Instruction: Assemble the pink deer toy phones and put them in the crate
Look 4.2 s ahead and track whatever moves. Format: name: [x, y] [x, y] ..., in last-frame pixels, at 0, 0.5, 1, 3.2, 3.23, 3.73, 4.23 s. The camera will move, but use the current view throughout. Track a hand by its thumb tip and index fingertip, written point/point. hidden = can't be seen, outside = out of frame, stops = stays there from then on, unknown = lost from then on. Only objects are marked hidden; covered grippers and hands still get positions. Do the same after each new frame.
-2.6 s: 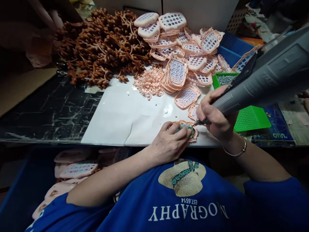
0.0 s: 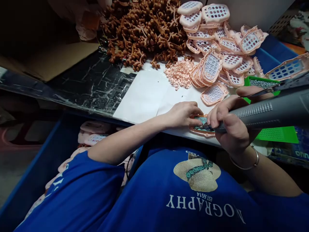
grey electric screwdriver: [268, 112] [267, 113] [267, 113] outside stops
pink phone back shell with circuit board: [203, 125] [203, 126] [203, 126] [184, 118] stops
brown plastic antlers: hidden hidden hidden hidden hidden [191, 69] [206, 104]
left hand: [201, 123]/[197, 122] [202, 125]/[199, 121] [202, 124]/[199, 121] [162, 50]/[168, 50] [162, 50]/[169, 51] [210, 83]/[194, 86] [219, 115]/[206, 118]
right hand: [223, 117]/[242, 94] [223, 116]/[230, 111] [222, 119]/[229, 101] unknown

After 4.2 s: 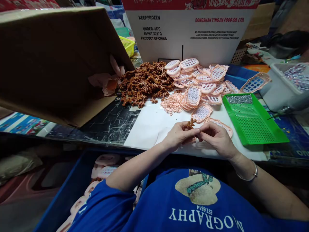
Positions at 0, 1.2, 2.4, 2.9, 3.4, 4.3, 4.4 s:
pink phone back shell with circuit board: [193, 140] [186, 136] [187, 136] [186, 136] [186, 137] [192, 125] [198, 127]
brown plastic antlers: [192, 123] [196, 133] [196, 136] [196, 137] [195, 138] [194, 115] [200, 116]
left hand: [202, 130]/[196, 134] [189, 140]/[188, 128] [188, 141]/[188, 127] [188, 141]/[188, 128] [188, 141]/[189, 127] [192, 133]/[188, 116] [201, 133]/[199, 117]
right hand: [198, 134]/[199, 133] [196, 138]/[200, 141] [198, 132]/[194, 130] [196, 133]/[194, 134] [194, 132]/[193, 132] [194, 144]/[200, 121] [195, 143]/[202, 118]

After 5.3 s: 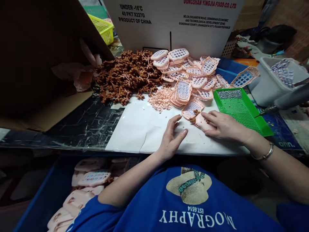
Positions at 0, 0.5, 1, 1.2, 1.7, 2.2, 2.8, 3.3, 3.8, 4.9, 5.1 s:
grey electric screwdriver: [290, 98] [290, 98] [290, 98] [290, 98] [290, 98] [290, 98] [290, 98] [290, 98] [290, 98] [304, 71] outside
pink phone back shell with circuit board: [204, 122] [195, 131] [197, 145] [199, 148] [196, 143] [193, 137] [196, 134] [190, 122] [205, 136] [213, 135] [212, 135]
brown plastic antlers: [195, 116] [188, 122] [190, 130] [191, 131] [190, 133] [189, 129] [184, 114] [180, 101] [206, 114] [215, 116] [214, 116]
pink phone front shell with keypad: [208, 125] [199, 134] [198, 147] [199, 149] [196, 144] [192, 138] hidden hidden hidden hidden hidden
left hand: [186, 131]/[182, 117] [197, 135]/[198, 128] [193, 144]/[196, 134] [194, 143]/[197, 136] [193, 144]/[195, 138] [192, 141]/[189, 131] [197, 143]/[200, 132] [187, 120]/[184, 112] [213, 130]/[211, 125] [221, 126]/[213, 123] [221, 126]/[212, 122]
right hand: [206, 131]/[200, 116] [198, 141]/[197, 120] [198, 137]/[198, 133] [196, 140]/[195, 137] [197, 138]/[197, 137] [198, 139]/[198, 135] [197, 136]/[197, 123] [199, 134]/[196, 123] outside [261, 80]/[259, 80] [267, 76]/[267, 75]

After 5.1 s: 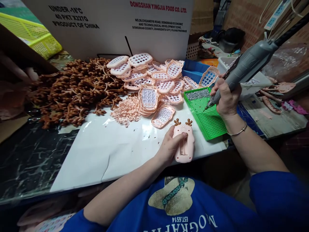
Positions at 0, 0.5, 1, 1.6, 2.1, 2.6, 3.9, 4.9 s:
grey electric screwdriver: [244, 70] hidden [244, 96] [247, 73] [240, 76] hidden [230, 92] [244, 76]
pink phone back shell with circuit board: [183, 143] [185, 144] [184, 145] [185, 143] [186, 144] [186, 145] [187, 147] [177, 141]
brown plastic antlers: [183, 122] [184, 123] [184, 125] [185, 122] [185, 123] [183, 124] [184, 125] [176, 120]
left hand: [189, 133]/[184, 128] [191, 134]/[185, 128] [191, 135]/[185, 129] [191, 133]/[185, 129] [191, 133]/[185, 130] [192, 135]/[186, 130] [193, 137]/[189, 131] [184, 144]/[188, 137]
right hand: [219, 78]/[220, 77] [224, 101]/[219, 90] [197, 118]/[202, 111] [222, 80]/[224, 80] [220, 81]/[222, 80] [210, 100]/[208, 89] [186, 117]/[190, 112] [219, 83]/[222, 83]

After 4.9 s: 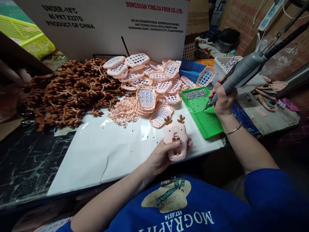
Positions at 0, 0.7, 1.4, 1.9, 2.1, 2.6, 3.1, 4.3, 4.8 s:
grey electric screwdriver: [238, 76] [247, 69] [227, 113] [230, 107] [260, 85] [240, 73] [238, 73] [198, 148] [224, 120]
pink phone back shell with circuit board: [176, 140] [170, 136] [170, 136] [170, 137] [171, 137] [173, 136] [173, 136] [169, 138] [154, 141]
brown plastic antlers: [174, 120] [164, 117] [164, 118] [166, 118] [168, 118] [169, 117] [168, 118] [166, 119] [172, 124]
left hand: [182, 142]/[186, 136] [175, 134]/[179, 128] [174, 133]/[178, 128] [176, 134]/[179, 128] [178, 135]/[181, 130] [178, 135]/[181, 130] [178, 135]/[182, 130] [178, 134]/[179, 129] [165, 149]/[164, 134]
right hand: [215, 83]/[218, 83] [222, 77]/[224, 77] [197, 128]/[196, 113] [189, 137]/[189, 124] [220, 96]/[219, 87] [218, 80]/[221, 81] [219, 80]/[221, 80] [170, 157]/[177, 144] [230, 102]/[221, 92]

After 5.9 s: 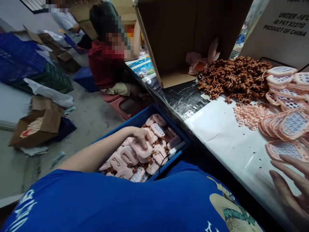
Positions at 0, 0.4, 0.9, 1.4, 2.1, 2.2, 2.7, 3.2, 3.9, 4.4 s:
pink phone back shell with circuit board: [142, 148] [148, 136] hidden hidden hidden hidden hidden hidden hidden hidden
pink phone back shell with wired speaker: hidden hidden hidden [191, 58] [257, 145] [264, 150] [267, 154] [255, 158] [259, 158] [253, 153]
left hand: [153, 145]/[156, 141] [162, 129]/[160, 128] [203, 70]/[199, 60] [197, 56]/[193, 47] [273, 127]/[258, 106] [274, 136]/[256, 114] [271, 151]/[256, 124] [262, 159]/[250, 134] [258, 160]/[262, 129] [256, 148]/[248, 122]
right hand: [268, 172]/[277, 162] [262, 171]/[260, 162] [248, 170]/[243, 162] [247, 168]/[242, 161] [253, 156]/[244, 142] [264, 162]/[252, 150] [261, 178]/[263, 174] [273, 174]/[267, 169] [265, 181]/[260, 175] [257, 164]/[254, 164]

